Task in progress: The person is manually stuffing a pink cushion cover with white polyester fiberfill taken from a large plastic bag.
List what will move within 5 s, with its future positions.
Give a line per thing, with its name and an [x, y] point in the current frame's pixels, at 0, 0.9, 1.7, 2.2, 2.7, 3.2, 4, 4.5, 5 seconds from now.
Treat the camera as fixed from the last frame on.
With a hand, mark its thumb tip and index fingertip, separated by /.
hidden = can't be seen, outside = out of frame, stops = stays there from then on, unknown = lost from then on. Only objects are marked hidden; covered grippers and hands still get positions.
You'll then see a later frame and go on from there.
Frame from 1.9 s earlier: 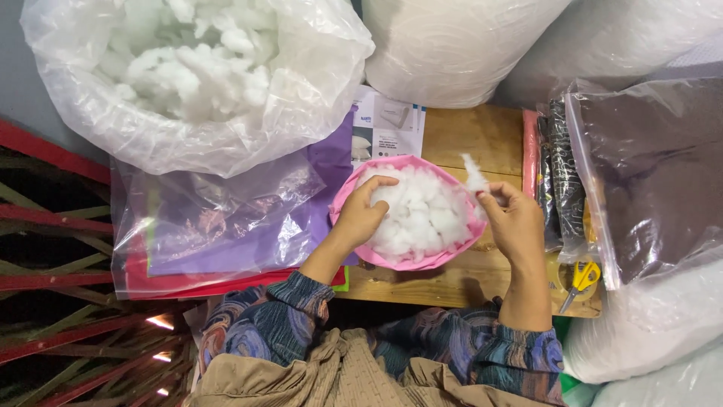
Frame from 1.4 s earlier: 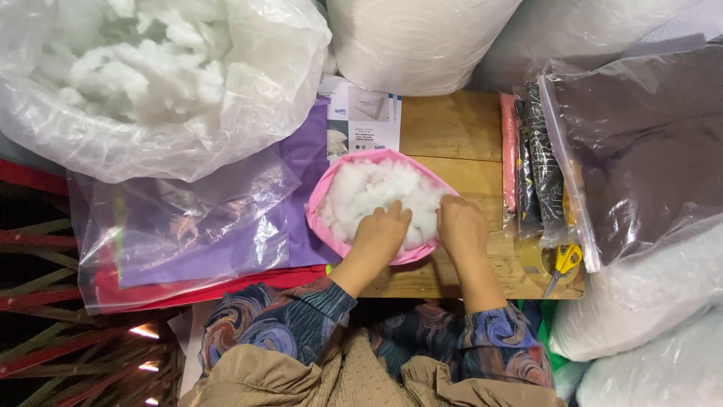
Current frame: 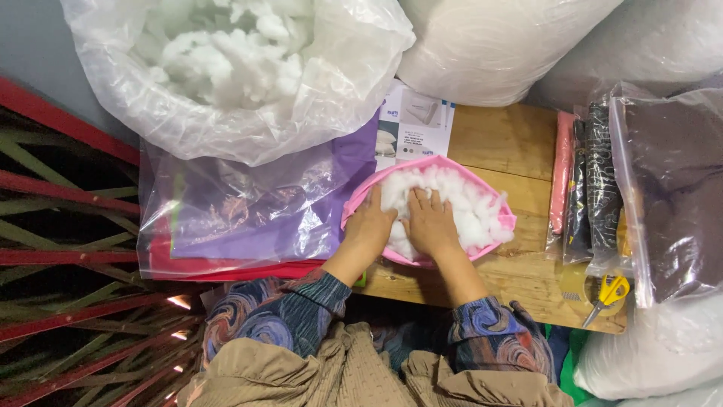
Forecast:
left hand: [393, 212]/[381, 190] [424, 230]/[421, 201] [426, 219]/[418, 205] [409, 228]/[397, 210] [421, 210]/[428, 164] [449, 206]/[441, 171] [418, 185]/[418, 184] [398, 189]/[401, 171] [414, 207]/[420, 187]
right hand: [405, 223]/[412, 195] [455, 221]/[452, 204] [451, 204]/[446, 191] [435, 192]/[426, 180] [464, 199]/[453, 188] [457, 199]/[460, 195] [508, 183]/[506, 189] [498, 197]/[506, 193] [466, 225]/[470, 213]

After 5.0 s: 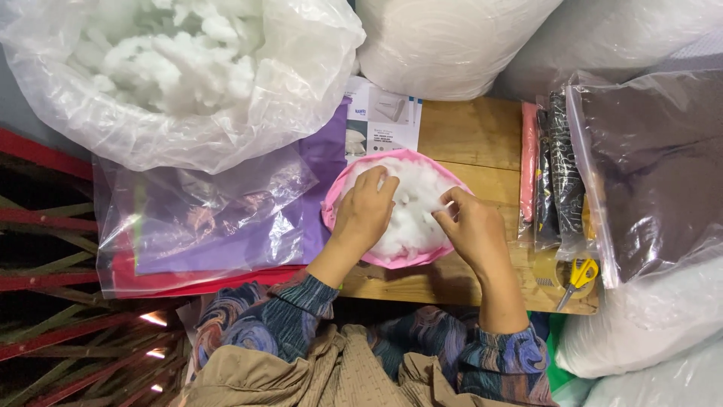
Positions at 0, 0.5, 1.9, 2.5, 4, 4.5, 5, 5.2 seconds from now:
handful of white fiberfill: hidden hidden hidden hidden [180, 82] [204, 79] [268, 141] [325, 183]
left hand: [388, 203]/[392, 184] [376, 239]/[387, 209] [380, 224]/[393, 188] [375, 238]/[370, 191] [147, 88]/[129, 61] [190, 84]/[193, 68] [247, 133]/[266, 111] [322, 168]/[329, 151]
right hand: [439, 218]/[443, 207] [411, 251]/[400, 245] [388, 260]/[391, 199] [384, 234]/[390, 191] [213, 111]/[196, 56] [222, 101]/[224, 88] [258, 172]/[270, 171] [321, 205]/[321, 190]

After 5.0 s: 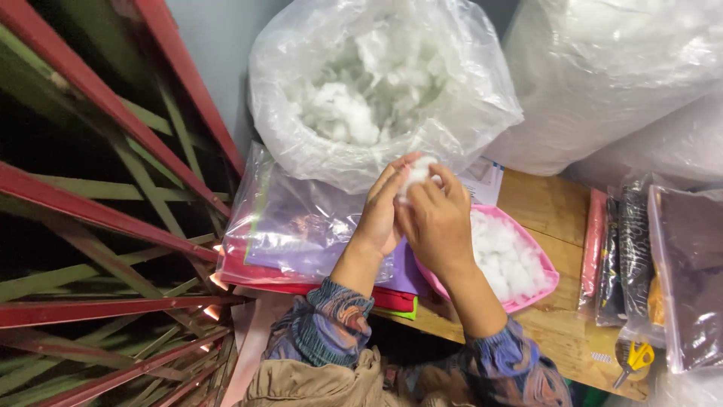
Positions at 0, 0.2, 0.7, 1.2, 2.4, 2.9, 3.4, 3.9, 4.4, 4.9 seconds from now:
handful of white fiberfill: [418, 177] [450, 220] [487, 260] [481, 243] [471, 241] [488, 231] [501, 235] [517, 237] [500, 242] [517, 238]
left hand: [406, 168]/[418, 154] [450, 207]/[455, 195] [493, 245]/[505, 235] [482, 233]/[497, 219] [469, 228]/[459, 209] [483, 239]/[474, 212] [485, 244]/[487, 217] [474, 244]/[471, 217] [492, 247]/[489, 230] [484, 232]/[482, 225]
right hand: [401, 200]/[411, 200] [444, 237]/[448, 225] [516, 242]/[504, 224] [499, 256]/[492, 242] [480, 257]/[484, 242] [509, 247]/[514, 232] [528, 241]/[534, 235] [572, 245]/[589, 228] [509, 247]/[515, 241] [556, 237]/[555, 241]

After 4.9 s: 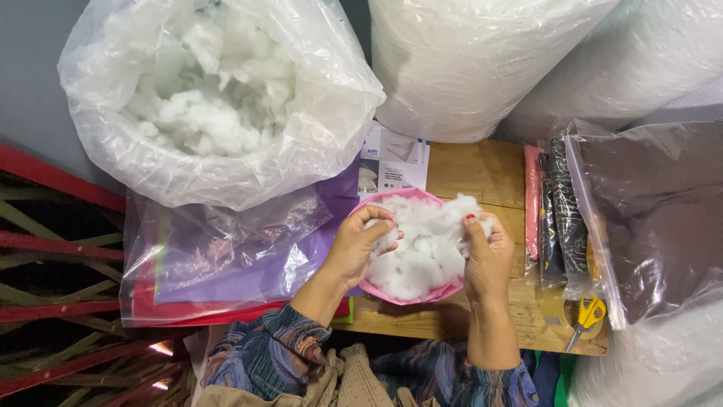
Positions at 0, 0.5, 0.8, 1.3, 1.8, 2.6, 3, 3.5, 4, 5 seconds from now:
handful of white fiberfill: [429, 224] [417, 220] [418, 231] [419, 227] [419, 219] [400, 249] [417, 229] [435, 230] [433, 227] [420, 234]
left hand: [392, 224]/[392, 216] [374, 231]/[384, 213] [412, 235]/[403, 220] [408, 232]/[404, 230] [385, 213]/[383, 212] [358, 263]/[365, 261] [385, 228]/[387, 218] [410, 241]/[418, 213] [416, 237]/[421, 211] [429, 246]/[435, 235]
right hand: [468, 215]/[469, 219] [449, 222]/[451, 224] [422, 233]/[425, 233] [436, 226]/[433, 226] [459, 232]/[462, 231] [425, 267]/[415, 254] [460, 246]/[452, 231] [458, 243]/[474, 209] [456, 247]/[455, 216] [433, 242]/[437, 216]

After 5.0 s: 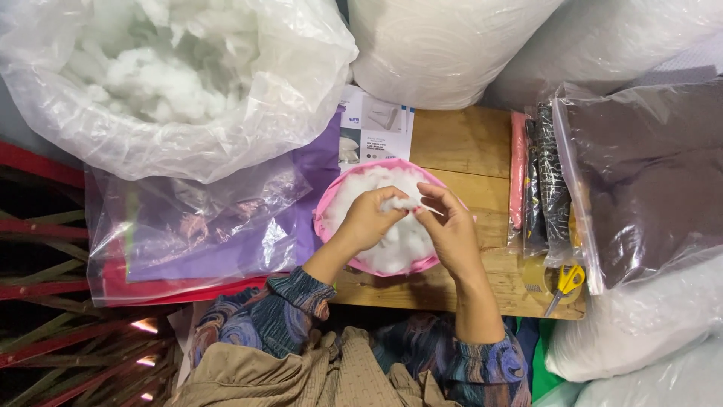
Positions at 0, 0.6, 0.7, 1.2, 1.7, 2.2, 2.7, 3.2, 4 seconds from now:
handful of white fiberfill: [400, 205] [391, 184] [380, 187] [387, 189] [401, 209] [405, 221] [392, 217] stops
left hand: [408, 217]/[415, 206] [375, 181]/[377, 171] [373, 178]/[373, 170] [384, 200]/[389, 177] [381, 207]/[383, 196] [399, 222]/[402, 213] [386, 226]/[388, 206] [351, 237]/[357, 231] [381, 242]/[380, 200]
right hand: [413, 213]/[417, 186] [417, 190]/[420, 186] [395, 200]/[394, 193] [401, 202]/[407, 172] [444, 219]/[439, 202] [435, 228]/[433, 215] [399, 223]/[399, 209] [391, 250]/[382, 229] [391, 234]/[395, 206]

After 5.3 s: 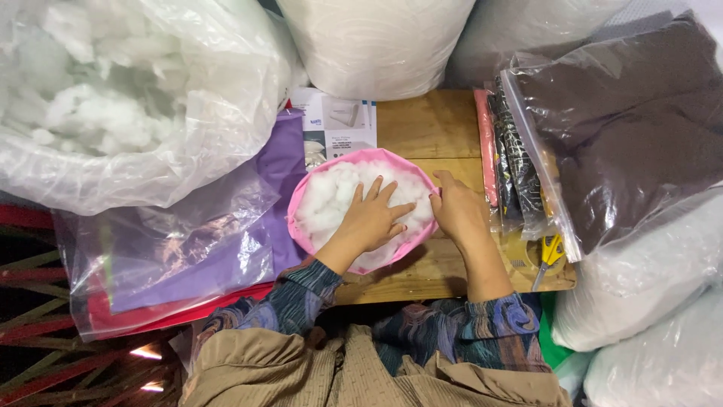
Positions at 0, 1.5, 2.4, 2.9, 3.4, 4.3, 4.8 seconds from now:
left hand: [404, 228]/[412, 209] [287, 215]/[293, 209] [369, 246]/[361, 206] [367, 240]/[371, 204] [362, 220]/[361, 188] [152, 158]/[146, 149] [42, 159]/[81, 136]
right hand: [435, 200]/[434, 177] [317, 239]/[310, 208] [367, 221]/[367, 185] [370, 225]/[366, 191] [372, 205]/[361, 178] [324, 212]/[317, 185] [123, 149]/[82, 117]

